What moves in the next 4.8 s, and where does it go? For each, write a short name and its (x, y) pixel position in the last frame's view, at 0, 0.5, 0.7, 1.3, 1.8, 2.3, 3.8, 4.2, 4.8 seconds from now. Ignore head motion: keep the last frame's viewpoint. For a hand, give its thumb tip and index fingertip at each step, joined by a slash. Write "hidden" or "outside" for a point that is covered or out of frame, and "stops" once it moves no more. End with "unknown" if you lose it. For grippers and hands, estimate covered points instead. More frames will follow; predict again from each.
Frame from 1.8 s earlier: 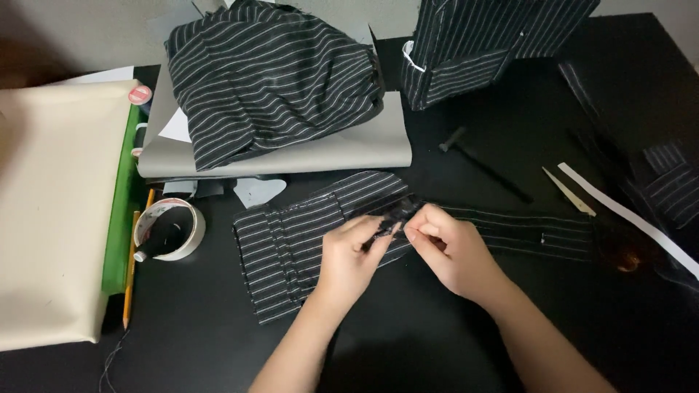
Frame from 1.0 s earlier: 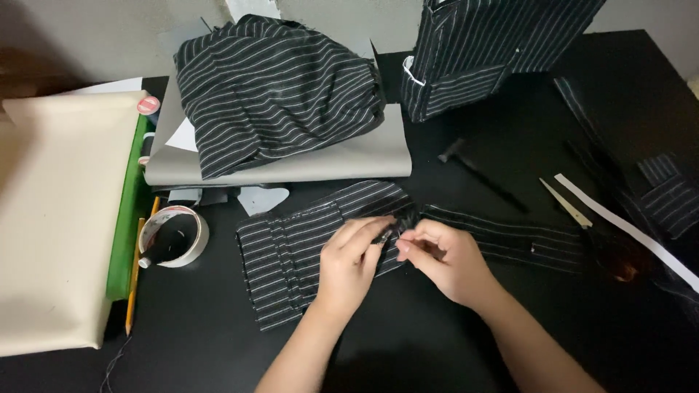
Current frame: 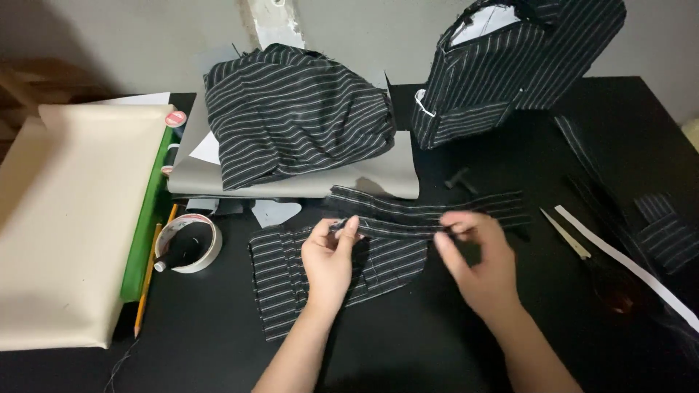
pinstriped fabric strip with zipper: (426, 217) (448, 253) (453, 272) (453, 294) (430, 287) (422, 285) (431, 254) (427, 232) (428, 245)
left hand: (354, 221)/(351, 222) (387, 245)/(396, 238) (369, 240)/(392, 240) (402, 263)/(427, 270) (363, 228)/(343, 247) (357, 222)/(338, 240) (358, 225)/(355, 213) (318, 207)/(361, 195) (386, 234)/(379, 209)
right hand: (437, 237)/(446, 222) (430, 249)/(435, 242) (420, 268)/(425, 260) (445, 249)/(444, 253) (549, 211)/(536, 203) (587, 214)/(594, 231) (420, 259)/(450, 245) (454, 237)/(470, 266) (442, 242)/(476, 255)

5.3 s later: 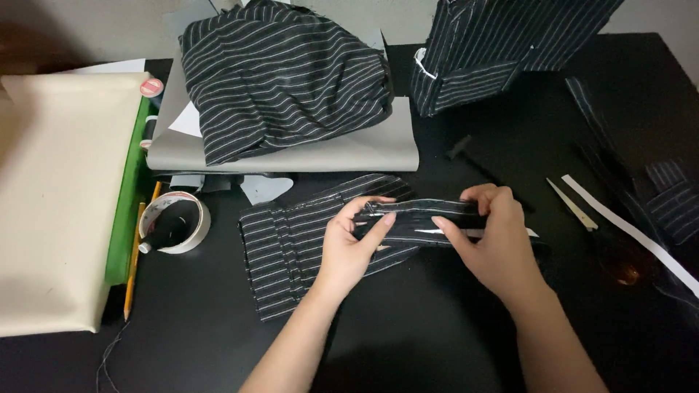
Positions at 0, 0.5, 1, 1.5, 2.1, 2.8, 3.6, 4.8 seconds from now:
pinstriped fabric strip with zipper: (442, 222) (438, 226) (437, 237) (448, 233) (453, 236) (457, 228) (445, 224) (473, 222)
left hand: (396, 215)/(392, 202) (397, 222)/(393, 221) (386, 215)/(398, 219) (387, 225)/(392, 217) (388, 227)/(395, 226) (401, 228)/(398, 224) (396, 221)/(393, 220) (397, 230)/(405, 219)
right hand: (444, 224)/(476, 213) (437, 216)/(468, 223) (431, 233)/(453, 237) (435, 230)/(465, 229) (426, 236)/(463, 228) (490, 208)/(486, 217) (460, 222)/(451, 188) (434, 240)/(427, 243)

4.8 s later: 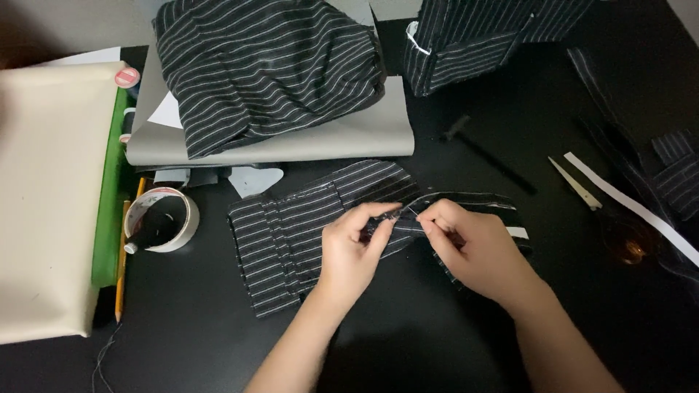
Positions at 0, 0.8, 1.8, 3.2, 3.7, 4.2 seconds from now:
pinstriped fabric strip with zipper: (470, 207) (449, 176) (434, 174) (445, 266) (453, 266) (440, 265)
sewing needle with thread: (412, 212) hidden hidden hidden (397, 210) hidden
left hand: (390, 219)/(398, 207) (386, 225)/(405, 213) (369, 195)/(370, 202) (381, 209)/(376, 199) (390, 213)/(390, 204) (385, 208)/(382, 203)
right hand: (430, 228)/(422, 231) (417, 216)/(413, 223) (507, 218)/(503, 203) (407, 209)/(398, 209) (409, 215)/(404, 210) (551, 147)/(547, 152)

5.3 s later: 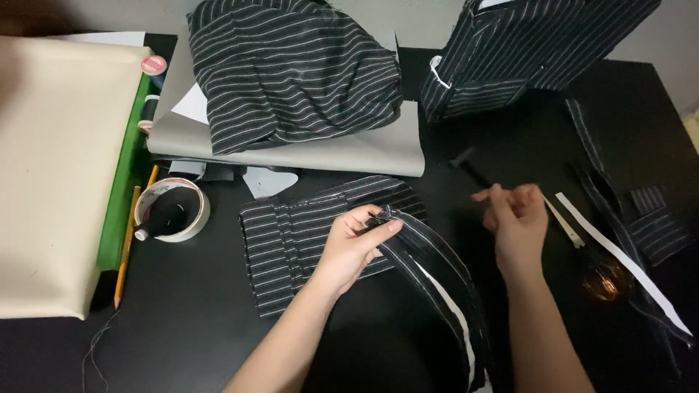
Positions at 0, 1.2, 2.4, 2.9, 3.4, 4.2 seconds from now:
pinstriped fabric strip with zipper: (448, 289) (439, 302) (442, 290) (466, 278) (447, 273) (458, 258)
left hand: (400, 224)/(395, 221) (404, 232)/(405, 224) (403, 226)/(399, 206) (395, 225)/(368, 228) (402, 233)/(379, 229) (400, 235)/(401, 238)
right hand: (496, 187)/(515, 199) (427, 264)/(391, 234) (416, 244)/(456, 216) (556, 210)/(567, 213) (446, 247)/(467, 221) (422, 238)/(456, 226)

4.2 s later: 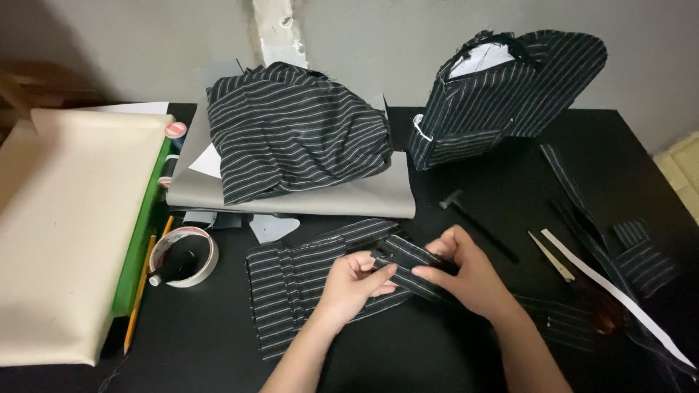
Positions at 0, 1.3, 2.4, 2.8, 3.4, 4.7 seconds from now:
pinstriped fabric strip with zipper: (450, 289) (489, 299) (498, 296) (501, 295) (503, 294) (480, 301)
left hand: (395, 270)/(396, 272) (395, 265)/(379, 283) (390, 279)/(409, 272) (399, 282)/(410, 273) (397, 275)/(405, 271) (399, 272)/(403, 273)
right hand: (416, 271)/(446, 259) (414, 290)/(413, 296) (412, 290)/(406, 280) (411, 287)/(412, 287) (409, 283)/(413, 299) (423, 275)/(412, 278)

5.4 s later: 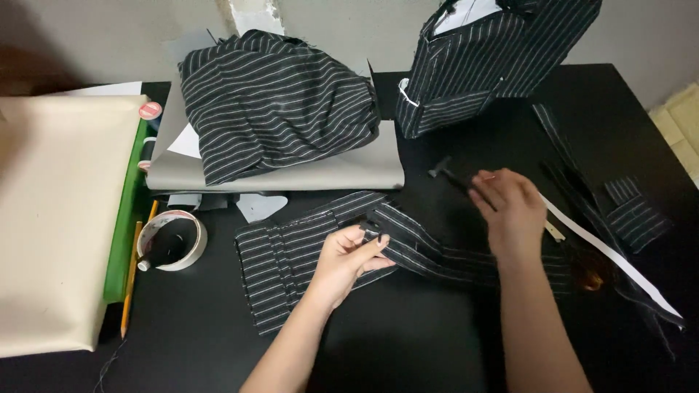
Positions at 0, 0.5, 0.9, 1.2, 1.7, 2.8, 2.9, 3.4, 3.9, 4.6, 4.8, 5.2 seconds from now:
pinstriped fabric strip with zipper: (464, 264) (458, 266) (459, 279) (445, 275) (405, 221) (427, 249) (428, 250) (436, 263) (436, 266) (443, 273) stops
left hand: (387, 240)/(389, 234) (377, 239)/(341, 250) (381, 246)/(358, 253) (370, 222)/(377, 211) (323, 204)/(353, 192) (377, 221)/(380, 222) (364, 216)/(372, 221) (370, 220)/(377, 228) (380, 229)/(373, 224) (385, 235)/(375, 230) (376, 232)/(365, 227) (390, 238)/(386, 236)
right hand: (502, 171)/(498, 174) (601, 188)/(598, 195) (594, 187)/(585, 188) (406, 261)/(412, 227) (420, 216)/(424, 237) (400, 221)/(424, 220) (402, 219)/(430, 218) (405, 217)/(433, 213) (407, 221)/(430, 220) (399, 235)/(422, 226) stops

